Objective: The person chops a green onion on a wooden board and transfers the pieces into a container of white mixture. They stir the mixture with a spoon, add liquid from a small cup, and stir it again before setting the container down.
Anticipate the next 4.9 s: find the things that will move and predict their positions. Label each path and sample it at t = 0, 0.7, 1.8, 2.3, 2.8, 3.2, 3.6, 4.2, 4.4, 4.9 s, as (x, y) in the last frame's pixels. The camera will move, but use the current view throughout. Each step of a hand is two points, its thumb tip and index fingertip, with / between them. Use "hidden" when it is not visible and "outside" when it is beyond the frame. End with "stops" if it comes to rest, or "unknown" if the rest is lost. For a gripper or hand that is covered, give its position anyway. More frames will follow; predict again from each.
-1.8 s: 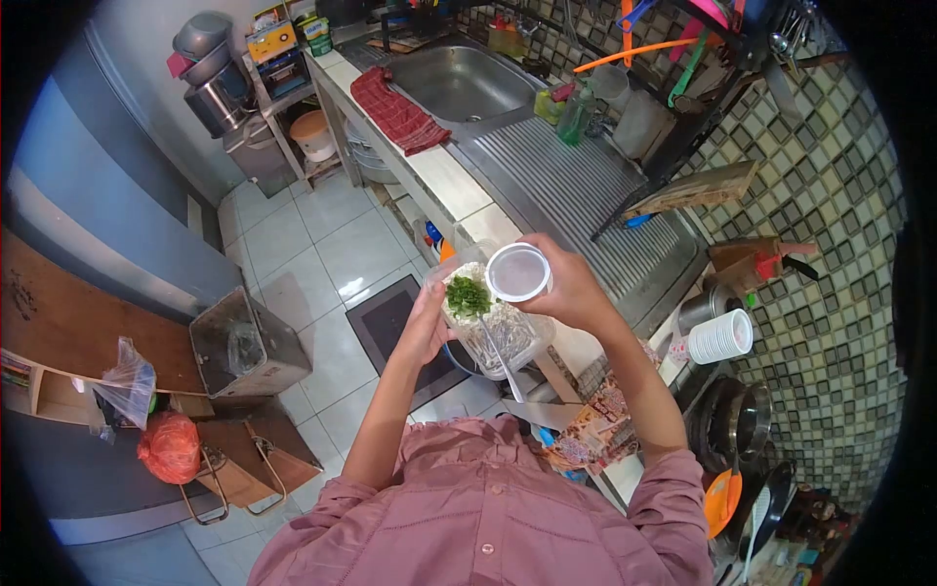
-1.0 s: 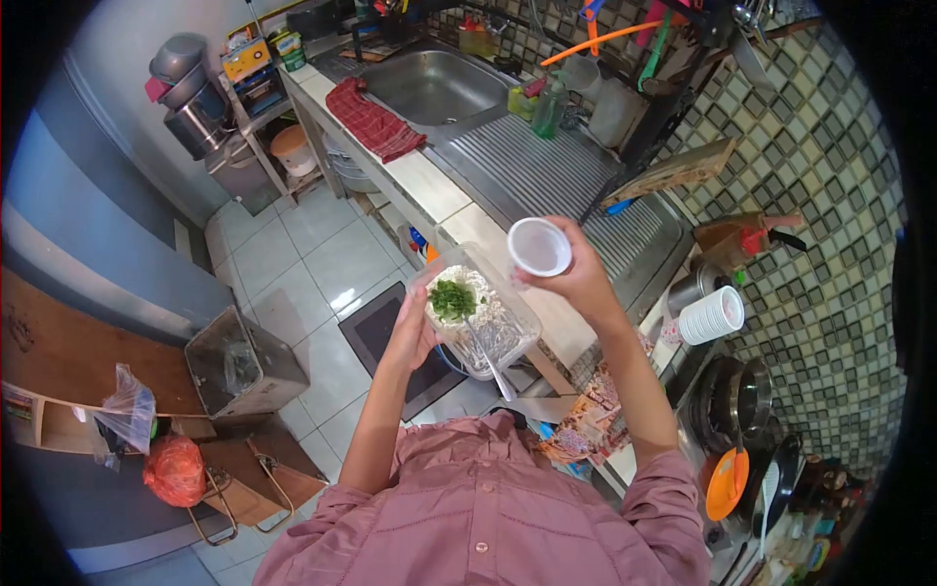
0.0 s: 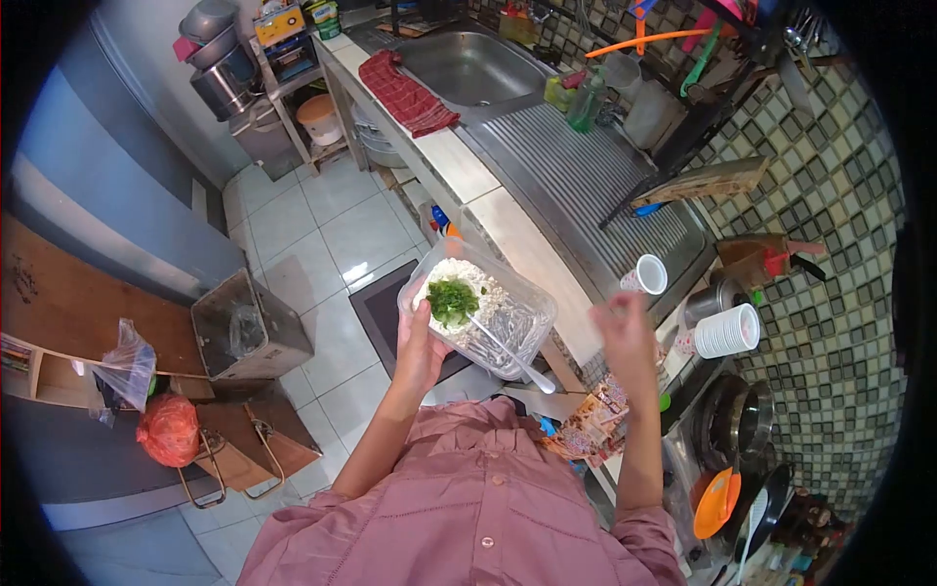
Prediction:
clear plastic container of white mixture: (477, 308) (472, 336) (474, 331) (473, 333) (464, 337) (476, 352) (476, 349) (481, 345) (478, 343) (482, 358)
metal spoon: (509, 353) (504, 333) (503, 354) (495, 357) (502, 357) (500, 340) (495, 358) (493, 343) (518, 338) (507, 325)
left hand: (423, 299)/(428, 278) (412, 329)/(428, 308) (415, 322)/(432, 304) (417, 322)/(427, 302) (403, 316)/(421, 302) (419, 322)/(440, 309) (425, 319)/(443, 306) (429, 316)/(445, 302) (422, 315)/(440, 301) (432, 316)/(453, 309)
right hand: (593, 315)/(617, 302) (550, 358)/(547, 353) (535, 369)/(538, 366) (527, 373)/(528, 370) (557, 386)/(553, 377) (535, 356)/(536, 351) (525, 365)/(526, 365) (525, 352)/(530, 351) (550, 352)/(550, 354) (556, 347)/(550, 337)

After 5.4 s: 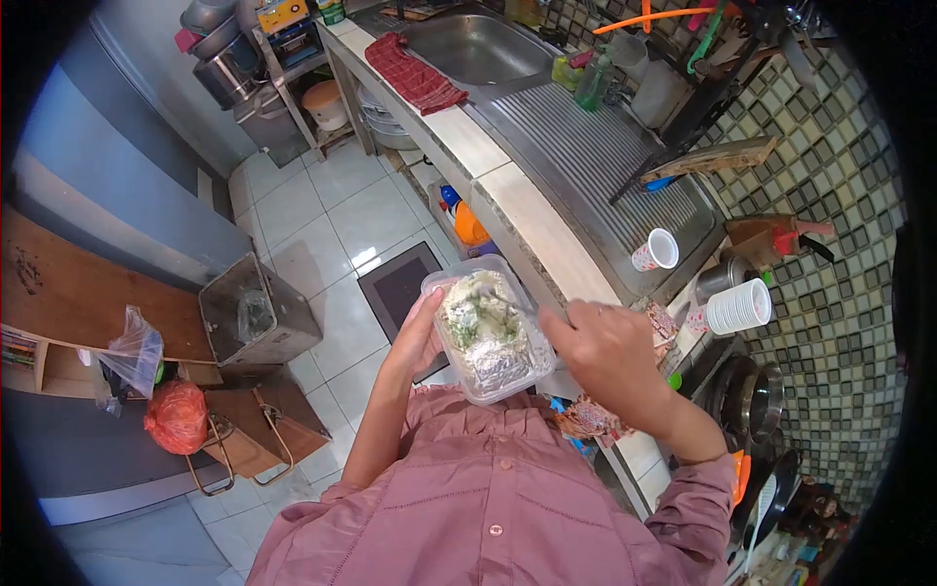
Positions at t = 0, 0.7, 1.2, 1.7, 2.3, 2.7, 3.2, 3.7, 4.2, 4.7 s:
metal spoon: (515, 306) (509, 307) (517, 350) (516, 357) (540, 347) (518, 355) (524, 319) (513, 334) (509, 329) (516, 319)
right hand: (568, 337)/(562, 323) (543, 327)/(547, 325) (559, 380)/(565, 378) (553, 370)/(555, 368) (564, 321)/(564, 329) (549, 337)/(549, 352) (554, 311)/(548, 315) (545, 346)/(547, 345) (540, 341)/(540, 345) (547, 340)/(551, 344)

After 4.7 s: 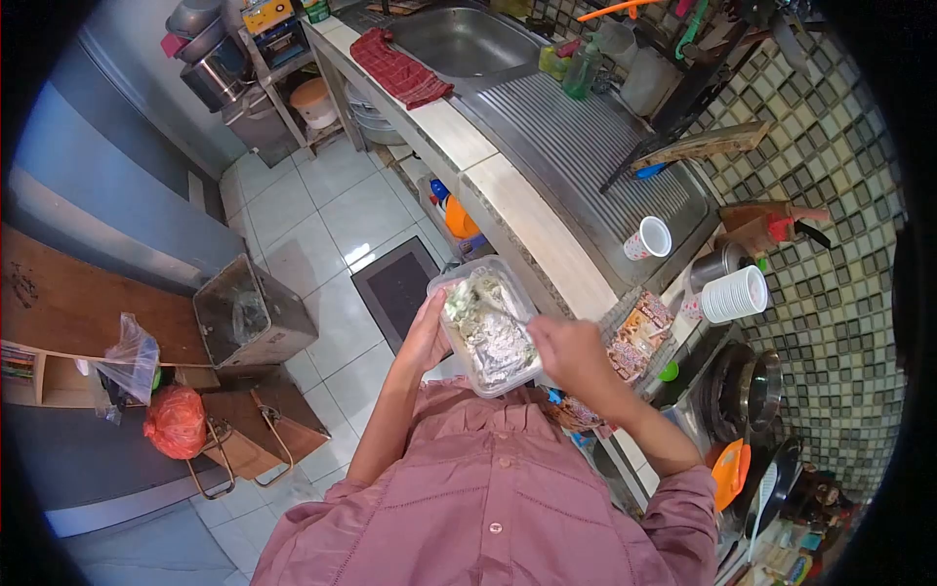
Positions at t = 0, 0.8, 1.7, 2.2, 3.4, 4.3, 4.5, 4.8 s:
metal spoon: (504, 312) (481, 341) (521, 359) (516, 313) (501, 342) (519, 327) (512, 362) (519, 314)
left hand: (441, 287)/(465, 282) (439, 287)/(467, 282) (418, 284)/(446, 277) (438, 292)/(462, 285) (431, 288)/(449, 279) unknown
right hand: (536, 333)/(540, 337) (509, 380)/(504, 361) (574, 388)/(562, 372) (549, 332)/(553, 332) (528, 350)/(530, 357) (555, 352)/(556, 348) (549, 390)/(550, 388) (560, 342)/(562, 339)

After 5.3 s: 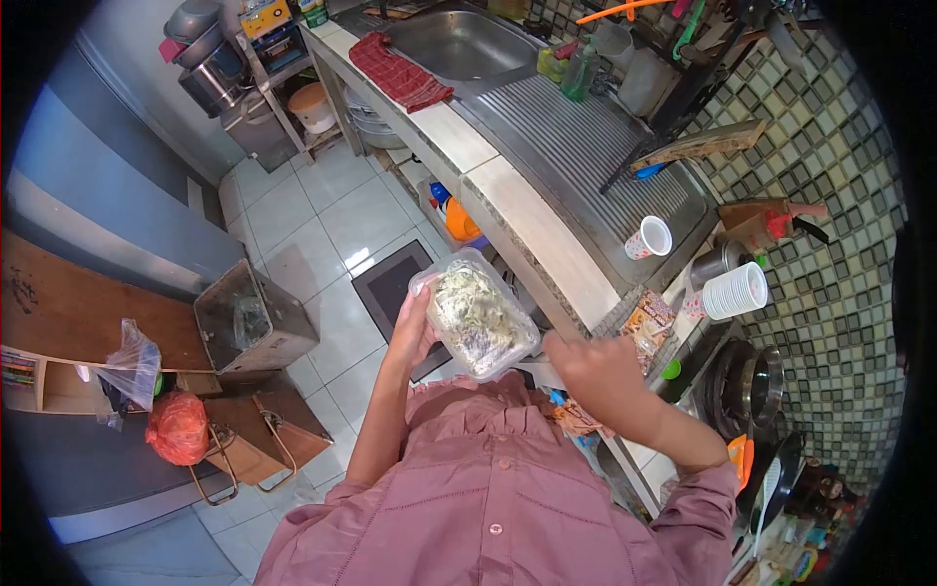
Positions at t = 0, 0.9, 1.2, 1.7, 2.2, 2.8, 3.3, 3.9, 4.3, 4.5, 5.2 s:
clear plastic container of white mixture: (474, 314) (454, 312) (467, 328) (464, 325) (470, 314) (479, 323) (471, 317) (468, 330) (466, 334) (461, 330) (475, 332)
metal spoon: (518, 335) (500, 360) (486, 310) (488, 338) (501, 320) (500, 330) (519, 348) (521, 339) (507, 355) (504, 361) (484, 331)
left hand: (422, 286)/(439, 275) (400, 286)/(422, 277) (416, 290)/(435, 281) (416, 301)/(430, 288) (426, 291)/(433, 277) (436, 305)/(441, 287) (432, 301)/(435, 285) stops
right hand: (563, 363)/(567, 359) (552, 400)/(550, 389) (528, 351)/(530, 338) (511, 388)/(508, 358) (516, 372)/(519, 349) (513, 380)/(516, 341) (542, 385)/(543, 378) (551, 320)/(548, 326) (531, 345)/(533, 353) (530, 350)/(533, 364) (513, 332)/(506, 346)

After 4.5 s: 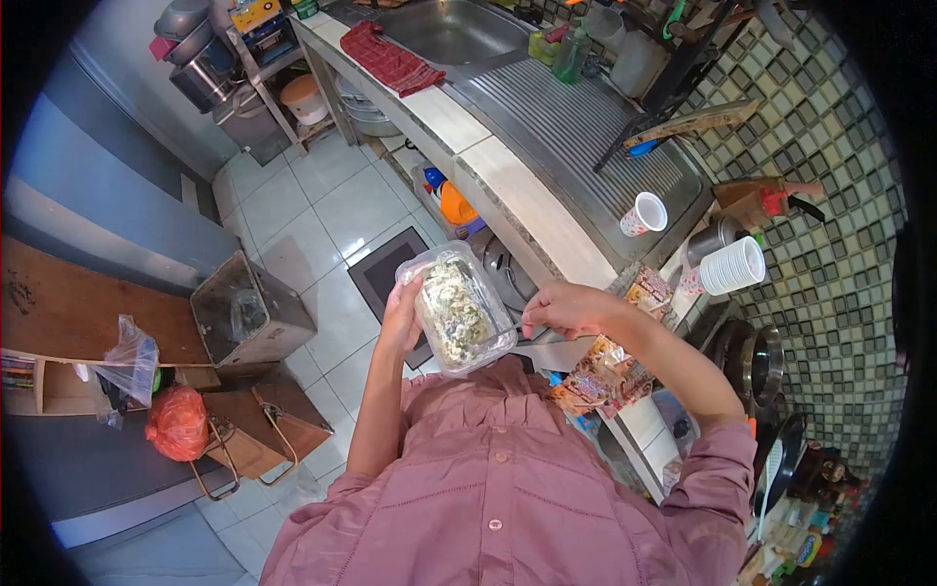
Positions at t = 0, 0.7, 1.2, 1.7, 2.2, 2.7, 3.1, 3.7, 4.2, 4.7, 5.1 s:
clear plastic container of white mixture: (457, 308) (472, 309) (468, 301) (477, 301) (477, 304) (480, 307) (494, 297) stops
small white plastic cup with red pattern: (644, 215) (644, 215) (644, 215) (644, 215) (645, 215) (641, 212) (599, 206) (516, 257) (509, 256) (512, 255) (561, 217)
metal spoon: (501, 335) (480, 307) (515, 325) (503, 307) (519, 322) (522, 323) (532, 316) stops
left hand: (419, 276)/(427, 265) (423, 281)/(441, 270) (408, 279)/(435, 270) (423, 271)/(447, 264) (418, 273)/(446, 265) (422, 274)/(448, 267) (437, 260)/(461, 253) (427, 260)/(457, 252) stops
right hand: (527, 324)/(531, 338) (509, 306)/(503, 321) (555, 349)/(562, 351) (532, 314)/(545, 310) (634, 228)/(667, 225) (631, 214)/(651, 206) (584, 228)/(601, 189) (523, 289)/(513, 237) (511, 289)/(505, 235) (514, 288)/(510, 237) (554, 241)/(560, 201)

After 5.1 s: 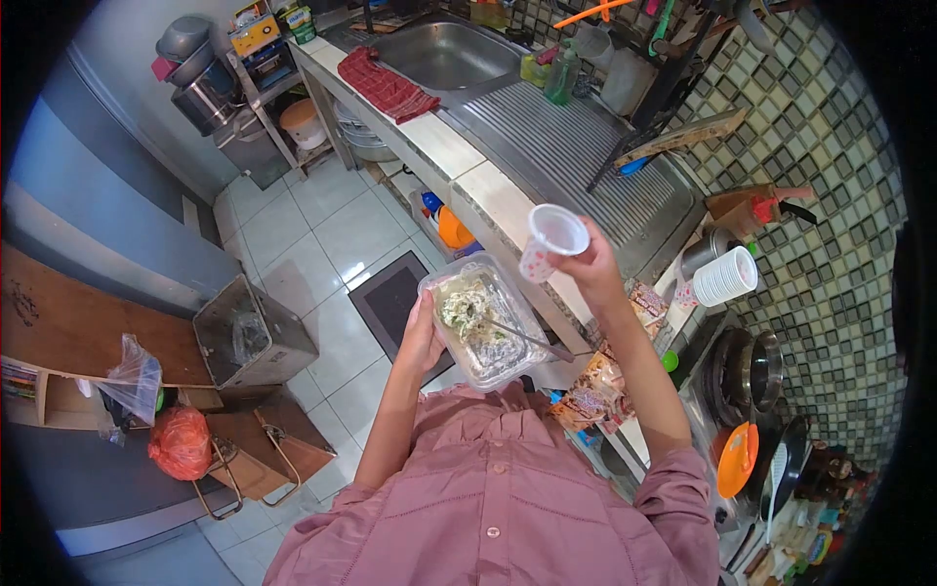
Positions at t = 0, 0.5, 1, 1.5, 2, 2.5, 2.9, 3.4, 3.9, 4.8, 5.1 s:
clear plastic container of white mixture: (485, 321) (482, 320) (482, 319) (480, 310) (475, 303) (481, 304) (482, 306) (491, 310) (490, 307) (588, 355) (653, 429)
small white plastic cup with red pattern: (552, 240) (625, 225) stops
metal spoon: (524, 337) (520, 336) (520, 333) (514, 322) (496, 331) (495, 298) (498, 328) (499, 307) (492, 318) (625, 363) (670, 445)
left hand: (424, 289)/(451, 280) (418, 288)/(445, 279) (421, 288)/(447, 278) (431, 285)/(447, 275) (423, 282)/(435, 269) (426, 285)/(443, 272) (425, 288)/(443, 276) (435, 290)/(451, 277) (434, 287)/(450, 276) (561, 301)/(575, 299) (651, 375)/(661, 380)
right hand: (547, 264)/(552, 225) (613, 225)/(648, 216) (619, 232)/(658, 223) (527, 335)/(540, 320) (529, 353)/(518, 341) (522, 315)/(512, 303) (524, 356)/(514, 343) (525, 334)/(512, 317) (516, 341)/(504, 326) (642, 410)/(639, 393) (668, 489)/(673, 462)

